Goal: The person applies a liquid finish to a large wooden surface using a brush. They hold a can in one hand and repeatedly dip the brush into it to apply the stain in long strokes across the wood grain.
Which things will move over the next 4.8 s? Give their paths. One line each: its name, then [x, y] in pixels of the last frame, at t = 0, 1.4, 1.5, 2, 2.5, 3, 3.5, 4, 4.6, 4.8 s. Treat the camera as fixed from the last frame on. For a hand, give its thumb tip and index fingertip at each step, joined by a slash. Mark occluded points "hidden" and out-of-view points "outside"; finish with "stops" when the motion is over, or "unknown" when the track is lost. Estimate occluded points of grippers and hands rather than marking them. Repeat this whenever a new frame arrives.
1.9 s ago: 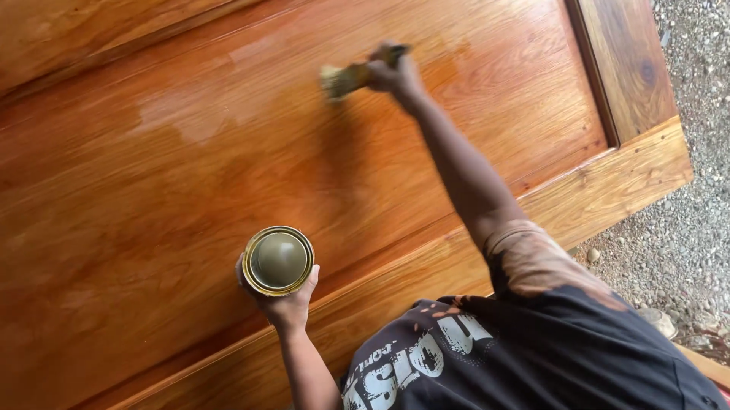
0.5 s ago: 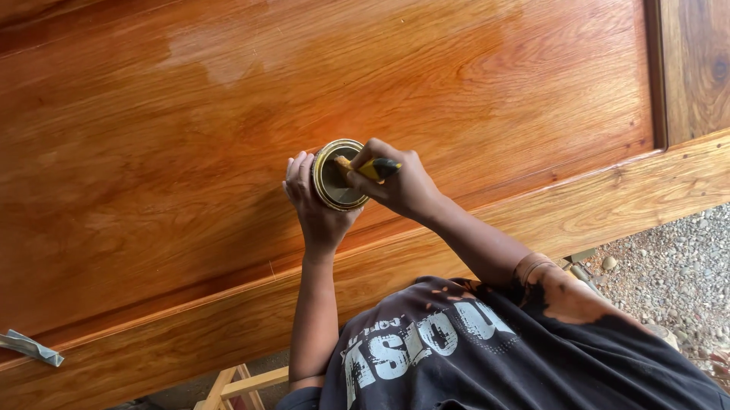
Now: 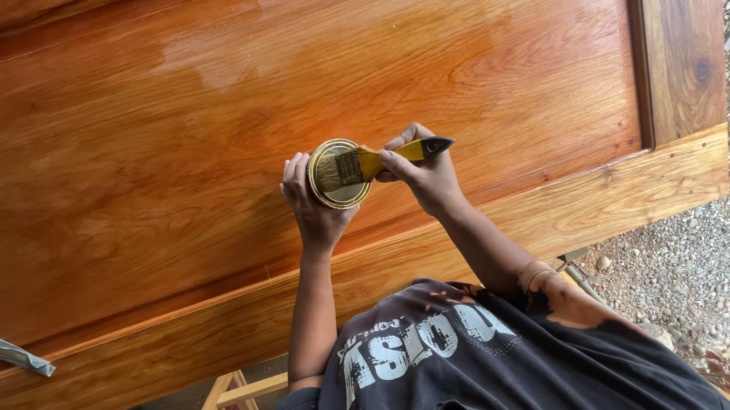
open can of wood finish: [339, 174] [348, 178] [350, 178] [353, 181] [337, 196] [303, 209] [310, 207] [314, 206] [315, 204] [320, 202]
paintbrush with yellow and black handle: [382, 161] [415, 176] [410, 183] [429, 143] [482, 39] [402, 27] [496, 35] [425, 45] outside outside
left hand: [356, 196]/[310, 153] [359, 206]/[318, 155] [362, 206]/[320, 154] [366, 205]/[323, 157] [357, 215]/[300, 182] [334, 223]/[272, 194] [338, 221]/[278, 192] [343, 221]/[285, 190] [344, 218]/[286, 187] [349, 218]/[293, 185]
right hand: [381, 152]/[390, 148] [420, 185]/[420, 186] [413, 189]/[411, 191] [432, 128]/[443, 130] [486, 33]/[485, 30] [411, 11]/[418, 19] [495, 29]/[506, 39] [427, 35]/[437, 41] outside [404, 15]/outside

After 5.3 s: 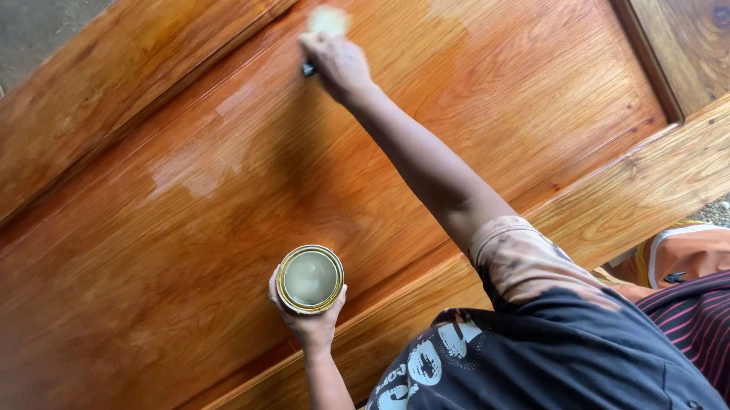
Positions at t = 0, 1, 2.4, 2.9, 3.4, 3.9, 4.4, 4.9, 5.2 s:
open can of wood finish: [310, 279] [310, 282] [278, 330] [225, 348] [236, 337] [235, 330] [239, 331] [245, 327] [245, 322]
paintbrush with yellow and black handle: [319, 41] [331, 33] [272, 145] [282, 89] [203, 139] [187, 168] [307, 46] [324, 23] [255, 65]
left hand: [342, 285]/[278, 272] [343, 288]/[277, 275] [310, 334]/[244, 326] [261, 346]/[190, 351] [269, 339]/[201, 342] [271, 332]/[203, 334] [274, 328]/[207, 335] [280, 327]/[211, 326] [280, 322]/[213, 318]
right hand: [324, 60]/[308, 47] [328, 29]/[328, 28] [268, 163]/[259, 156] [288, 95]/[280, 91] [205, 154]/[193, 152] [186, 166]/[179, 159] [315, 57]/[301, 53] [331, 26]/[319, 25] [264, 68]/[255, 65]

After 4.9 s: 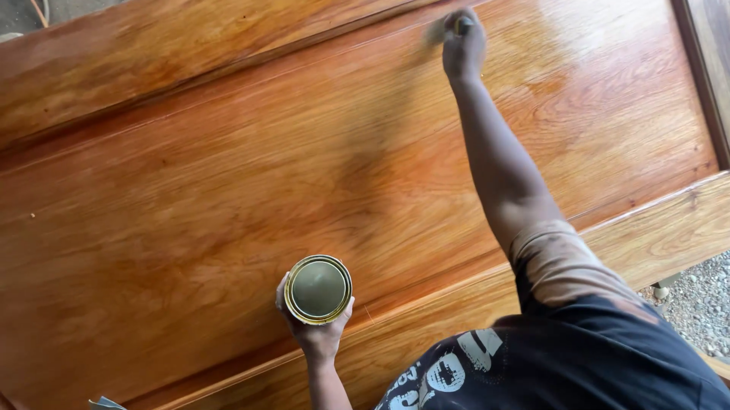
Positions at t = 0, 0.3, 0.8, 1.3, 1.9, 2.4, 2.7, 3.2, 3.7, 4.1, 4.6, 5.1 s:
open can of wood finish: [318, 289] [321, 283] [325, 287] [333, 301] [306, 358] outside outside outside outside outside outside outside
paintbrush with yellow and black handle: [451, 26] [379, 44] [397, 81] [315, 148] [409, 183] [397, 281] [337, 290] [517, 200] [353, 294] [310, 288] [341, 294] [415, 258]
left hand: [352, 297]/[287, 280] [354, 291]/[291, 272] [358, 296]/[294, 276] [364, 307]/[305, 292] [339, 354]/[281, 360] [392, 400]/outside outside outside outside outside outside outside
right hand: [453, 31]/[447, 26] [384, 50]/[382, 43] [401, 93]/[392, 82] [317, 165]/[314, 163] [410, 198]/[404, 196] [403, 285]/[404, 287] [343, 292]/[338, 290] [514, 205]/[509, 201] [359, 302]/[354, 307] [316, 289]/[313, 288] [348, 303]/[339, 299] [413, 258]/[413, 264]

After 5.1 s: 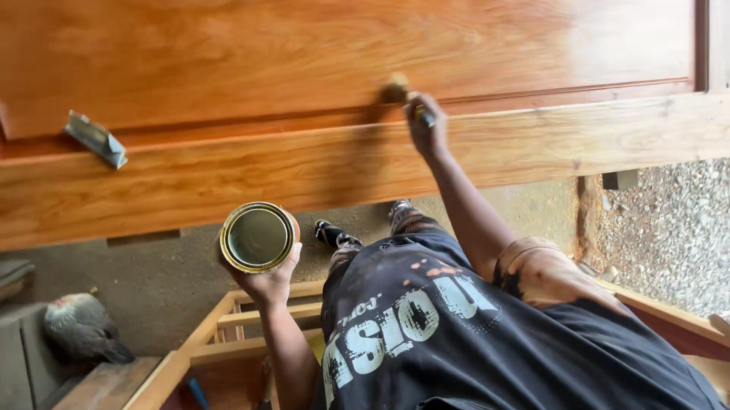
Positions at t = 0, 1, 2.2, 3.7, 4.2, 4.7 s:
open can of wood finish: [258, 237] [339, 124] [207, 207] [34, 136] outside outside
paintbrush with yellow and black handle: [411, 101] [589, 51] [249, 153] [79, 113] outside outside
left hand: [293, 241]/[226, 230] [371, 139]/[308, 107] [235, 222]/[171, 202] [64, 166]/outside outside outside
right hand: [408, 103]/[407, 105] [590, 52]/[591, 46] [251, 163]/[253, 150] [70, 112]/[86, 106] outside outside

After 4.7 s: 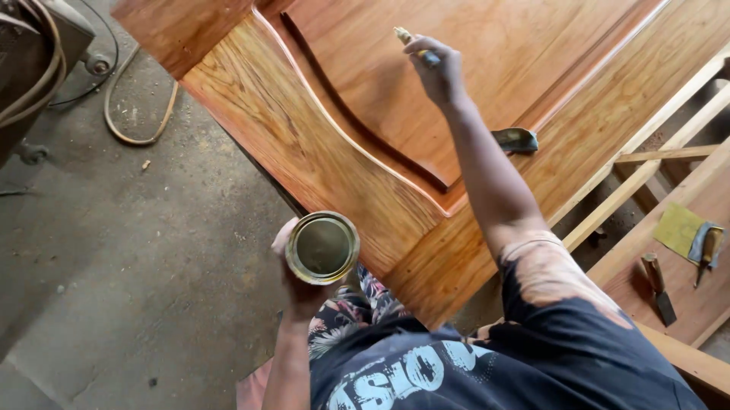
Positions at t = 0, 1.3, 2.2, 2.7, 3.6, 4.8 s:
open can of wood finish: [322, 247] outside outside outside outside outside
paintbrush with yellow and black handle: [415, 48] [327, 42] [298, 78] [283, 5] outside outside
left hand: [348, 271]/[292, 231] [34, 20]/outside outside outside outside outside
right hand: [409, 56]/[405, 51] [328, 38]/[322, 36] [299, 73]/[304, 67] outside outside outside

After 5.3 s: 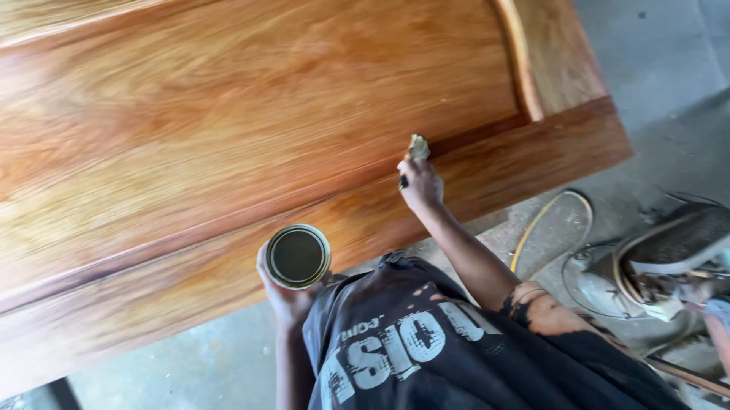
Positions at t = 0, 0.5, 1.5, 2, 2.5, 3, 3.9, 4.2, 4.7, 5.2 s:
open can of wood finish: [298, 256] [232, 283] [174, 320] [198, 286] [209, 289] [201, 306] [64, 340] [43, 401] outside [4, 401]
paintbrush with yellow and black handle: [412, 161] [432, 146] [329, 167] [301, 194] [356, 180] [415, 158] [190, 247] [60, 281] outside [129, 254]
left hand: [325, 292]/[276, 240] [273, 298]/[200, 277] [210, 325]/[140, 328] [240, 293]/[164, 287] [252, 294]/[170, 284] [241, 314]/[158, 307] [114, 352]/[23, 347] [86, 396]/outside [49, 405]/outside [42, 394]/outside
right hand: [401, 168]/[400, 166] [416, 151]/[421, 146] [326, 171]/[321, 162] [303, 196]/[296, 193] [344, 181]/[345, 179] [397, 166]/[400, 165] [181, 256]/[187, 259] [51, 284]/[56, 278] outside [121, 254]/[128, 249]

